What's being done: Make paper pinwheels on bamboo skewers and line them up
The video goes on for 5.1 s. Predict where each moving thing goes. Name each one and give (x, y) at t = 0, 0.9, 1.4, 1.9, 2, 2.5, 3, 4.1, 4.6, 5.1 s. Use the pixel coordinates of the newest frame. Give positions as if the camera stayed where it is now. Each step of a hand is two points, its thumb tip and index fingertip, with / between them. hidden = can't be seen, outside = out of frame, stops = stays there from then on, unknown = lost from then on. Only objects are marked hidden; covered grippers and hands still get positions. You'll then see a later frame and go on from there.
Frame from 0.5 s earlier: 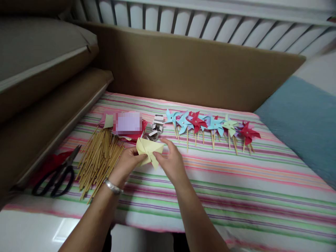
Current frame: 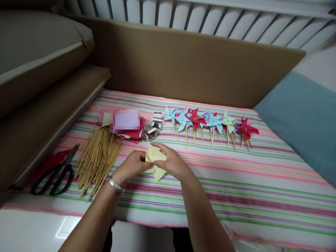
pale yellow pinwheel paper: (155, 162) (149, 149) (136, 145) (145, 148) (145, 148) (146, 150) (146, 149) (156, 146) (152, 151) (137, 145)
left hand: (155, 165)/(155, 166) (151, 148)/(150, 147) (138, 144)/(138, 141) (148, 149)/(148, 147) (149, 150)/(148, 147) (150, 151)/(149, 148) (151, 151)/(150, 149) (157, 149)/(154, 143) (154, 150)/(153, 147) (139, 144)/(140, 140)
right hand: (156, 162)/(151, 144) (154, 146)/(159, 134) (148, 157)/(142, 155) (149, 152)/(148, 153) (149, 152)/(149, 153) (150, 152)/(150, 154) (150, 152)/(151, 153) (158, 148)/(159, 138) (152, 149)/(155, 141) (153, 154)/(147, 152)

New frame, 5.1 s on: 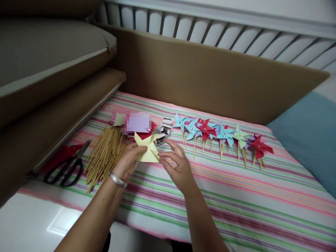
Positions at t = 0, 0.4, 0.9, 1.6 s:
pale yellow pinwheel paper: (148, 148) (153, 151) (156, 153) (158, 153)
left hand: (150, 148)/(150, 144) (157, 152)/(158, 148) (162, 155)/(161, 151) (164, 156)/(164, 152)

